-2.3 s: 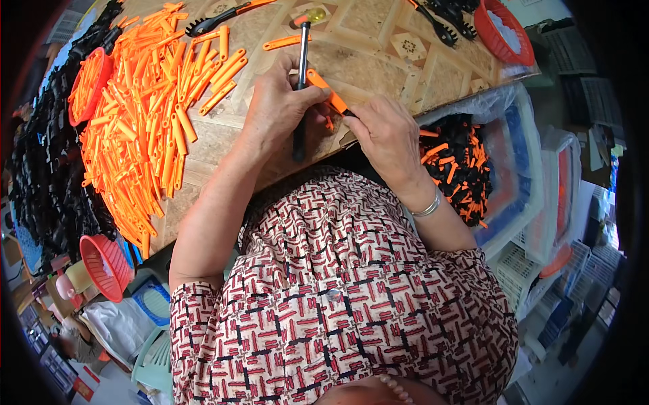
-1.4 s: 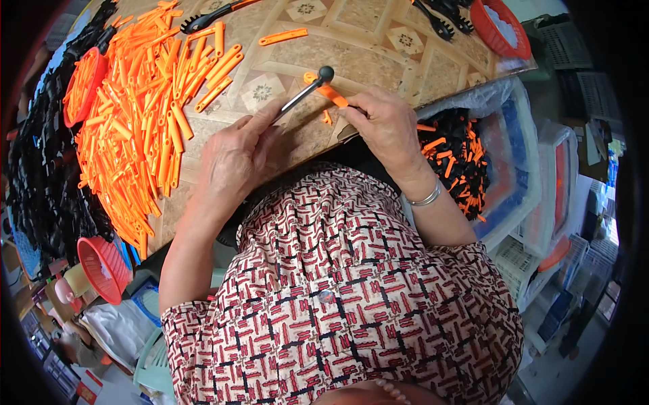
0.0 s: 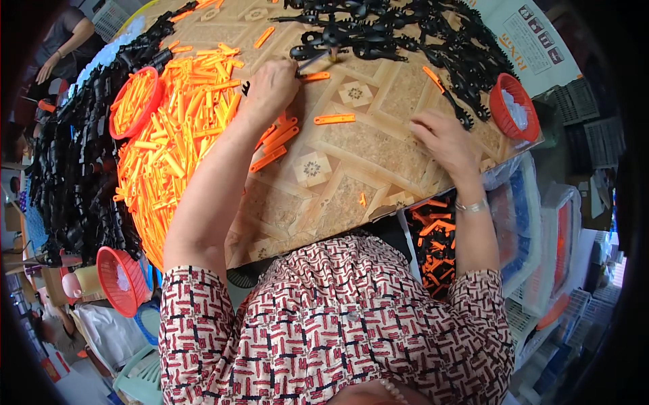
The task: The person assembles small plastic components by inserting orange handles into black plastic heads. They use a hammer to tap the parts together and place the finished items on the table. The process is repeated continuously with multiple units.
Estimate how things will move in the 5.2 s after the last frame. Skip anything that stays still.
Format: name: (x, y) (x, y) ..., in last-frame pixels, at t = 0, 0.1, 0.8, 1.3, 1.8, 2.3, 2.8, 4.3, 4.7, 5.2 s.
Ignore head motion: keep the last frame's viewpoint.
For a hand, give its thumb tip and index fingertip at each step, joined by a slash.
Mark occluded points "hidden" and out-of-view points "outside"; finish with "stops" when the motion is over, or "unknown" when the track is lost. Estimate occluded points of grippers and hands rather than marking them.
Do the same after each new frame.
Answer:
small hammer: (309, 61) (322, 57) (313, 109) (245, 93) (225, 64) (248, 69) (267, 106) (247, 15) (188, 45) (190, 40)
black pasta server with orange handle: (296, 79) (308, 69) (396, 144) (391, 150) (393, 149) (393, 151) (413, 119) (411, 149) (398, 128) (290, 8)
left hand: (298, 80)/(291, 71) (307, 78)/(298, 67) (324, 125)/(322, 111) (251, 118)/(236, 94) (224, 86)/(219, 73) (239, 89)/(240, 77) (245, 136)/(247, 123) (239, 31)/(241, 22) (180, 67)/(177, 56) (202, 43)/(203, 49)
right hand: (414, 127)/(416, 119) (375, 113)/(374, 105) (398, 144)/(389, 136) (392, 157)/(388, 144) (394, 159)/(390, 145) (394, 161)/(390, 146) (417, 123)/(406, 116) (414, 169)/(416, 148) (406, 142)/(402, 124) (294, 19)/(292, 13)

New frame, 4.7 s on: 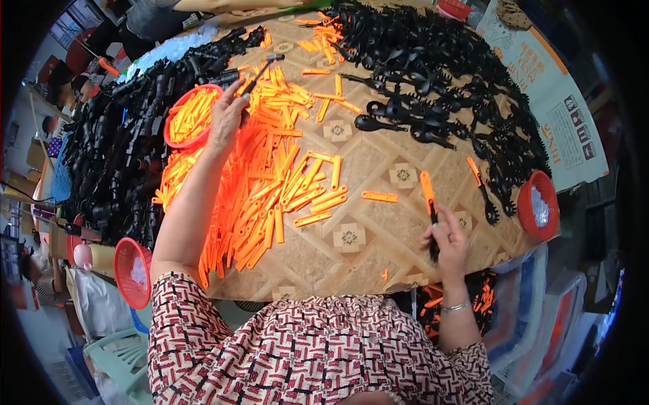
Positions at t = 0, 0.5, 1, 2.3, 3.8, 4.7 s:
small hammer: (259, 76) (256, 64) (246, 56) (272, 64) (309, 64) (303, 45)
black pasta server with orange handle: (432, 211) (360, 65) (343, 44) (427, 120) (389, 99) (375, 138)
bunch of black utensil heads: (398, 126) (398, 126) (398, 126) (398, 126) (398, 126) (385, 153)
left hand: (247, 96)/(246, 82) (268, 71)/(267, 77) (249, 65)/(246, 65) (272, 77)/(269, 78) (295, 80)/(292, 71) (296, 62)/(291, 58)
right hand: (436, 225)/(436, 206) (362, 77)/(360, 70) (351, 44)/(347, 43) (437, 137)/(429, 130) (394, 124)/(393, 117) (388, 151)/(385, 127)

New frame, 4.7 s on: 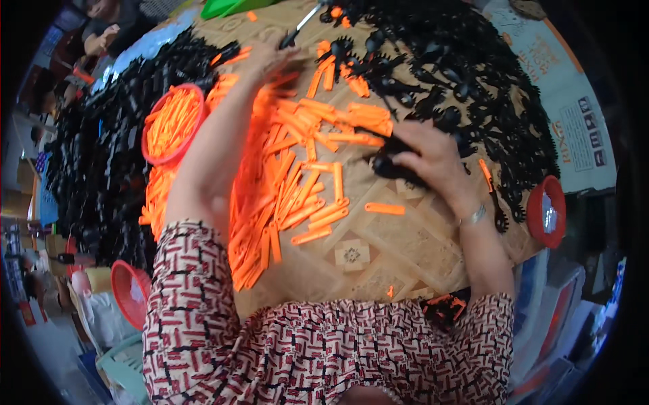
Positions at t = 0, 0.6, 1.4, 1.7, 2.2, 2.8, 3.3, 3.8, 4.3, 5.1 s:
small hammer: (301, 25) (392, 83) (341, 135) (313, 148) (225, 193) (233, 214) stops
black pasta server with orange handle: (385, 142) (397, 202) (374, 195) (421, 213) (408, 234) (413, 252) (386, 270) (387, 278) (387, 275) (391, 278)
bunch of black utensil heads: (398, 162) (391, 194) (389, 172) (396, 175) stops
left hand: (294, 46)/(288, 40) (380, 104)/(384, 96) (337, 168)/(326, 144) (323, 172)/(314, 152) (231, 220)/(214, 211) (321, 200)/(321, 191) (321, 176)/(325, 168) (377, 254)/(381, 247) (377, 248)/(379, 239) (384, 247)/(384, 241)
right hand: (399, 157)/(397, 130) (407, 208)/(407, 192) (387, 204)/(390, 199) (425, 224)/(425, 213) (415, 244)/(401, 236) (420, 262)/(409, 256) (392, 280)/(385, 277) (390, 278)/(380, 279) (383, 274)/(379, 282) (396, 270)/(384, 282)

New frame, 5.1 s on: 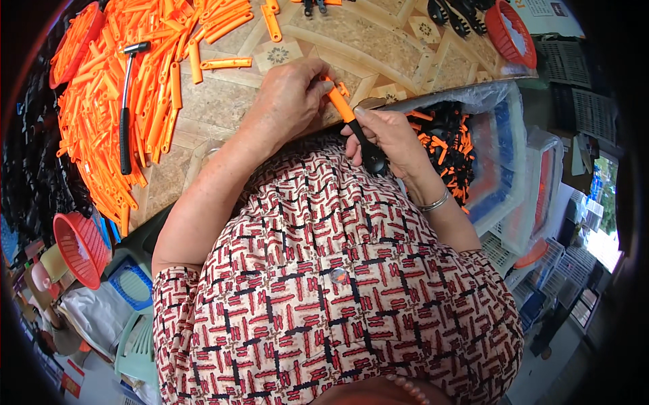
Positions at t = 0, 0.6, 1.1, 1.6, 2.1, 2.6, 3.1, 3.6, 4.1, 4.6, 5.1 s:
small hammer: (126, 103) (125, 97) (116, 58) (303, 124) (214, 73) (203, 79) (221, 30) outside (115, 82) (108, 114) (108, 114)
black pasta server with orange handle: (354, 124) (350, 128) (345, 129) (350, 131) (424, 148) hidden hidden hidden hidden hidden hidden
orange handle cover: (339, 101) (334, 106) (329, 104) (334, 102) (410, 130) hidden hidden hidden hidden hidden hidden
black pasta server head: hidden hidden hidden hidden hidden hidden hidden hidden hidden (362, 51) (381, 39)
left hand: (328, 81)/(327, 76) (137, 109)/(118, 103) (111, 101)/(103, 75) (262, 154)/(279, 119) (210, 122)/(203, 94) (210, 115)/(209, 95) outside (225, 7)/outside (118, 102)/(108, 86) (316, 58)/(323, 36) (255, 33)/(263, 11)
right hand: (356, 110)/(346, 134) (351, 123)/(347, 140) (345, 125)/(338, 141) (346, 128)/(342, 144) (427, 146)/(424, 160) outside outside outside outside (376, 28)/(383, 7) outside

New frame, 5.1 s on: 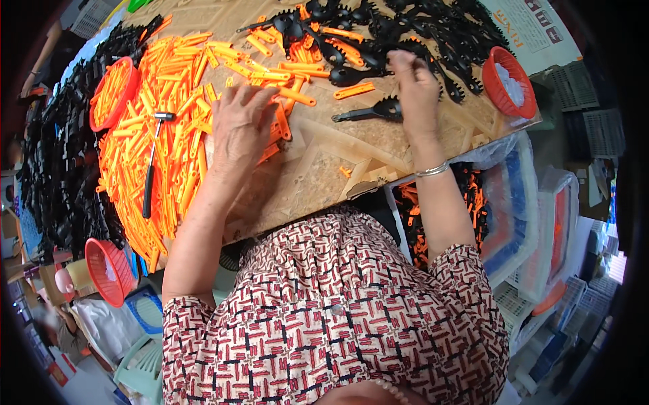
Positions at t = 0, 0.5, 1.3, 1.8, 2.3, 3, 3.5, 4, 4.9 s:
black pasta server head: hidden (375, 126) (329, 167) (312, 183) (308, 210) (359, 160) (390, 142) stops
orange handle piece: hidden (297, 100) (289, 137) (270, 176) (279, 197) (319, 163) (353, 131) stops
black pasta server head: (373, 111) (373, 111) (373, 111) (373, 111) (373, 111) (373, 111) (361, 113) (347, 98) (332, 164)
orange handle piece: hidden hidden hidden hidden hidden hidden (299, 89) (296, 88) (287, 158)
left hand: (271, 108)/(276, 89) (290, 99)/(297, 86) (282, 125)/(270, 105) (267, 176)/(268, 160) (275, 191)/(285, 175) (277, 142)/(280, 124) (300, 91)/(290, 86) (290, 93)/(292, 81) (272, 161)/(279, 151)
right hand: (398, 56)/(391, 58) (378, 98)/(362, 112) (330, 152)/(314, 157) (317, 173)/(305, 183) (311, 198)/(304, 211) (375, 166)/(371, 145) (375, 100)/(375, 97) (360, 103)/(360, 93) (323, 154)/(304, 169)

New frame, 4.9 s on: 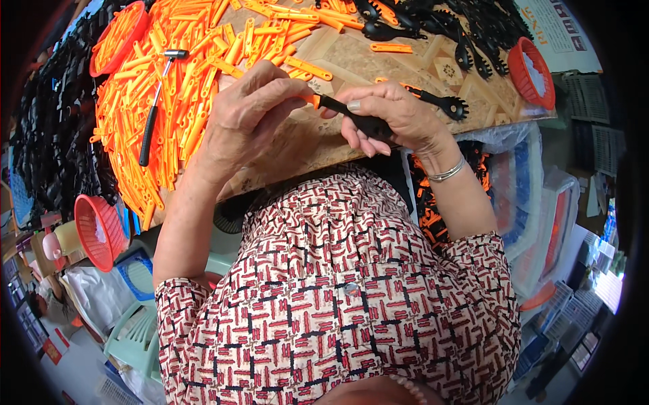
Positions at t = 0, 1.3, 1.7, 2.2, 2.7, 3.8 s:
black pasta server head: (355, 116) (333, 139) (393, 95) (407, 99) stops
orange handle piece: (312, 99) (311, 137) (350, 93) stops
black utensil head: hidden hidden hidden hidden (399, 5) (379, 68)
orange handle piece: hidden hidden (313, 69) (278, 71) (247, 98) (310, 38)
left hand: (294, 102)/(304, 91) (296, 143)/(302, 127) (308, 75)/(313, 62) (264, 61)/(265, 51) (243, 100)/(243, 92) (301, 51)/(297, 41)
right hand: (352, 101)/(328, 116) (345, 149)/(325, 140) (398, 97)/(398, 80) (401, 10)/outside (408, 8)/outside (379, 56)/(359, 71)

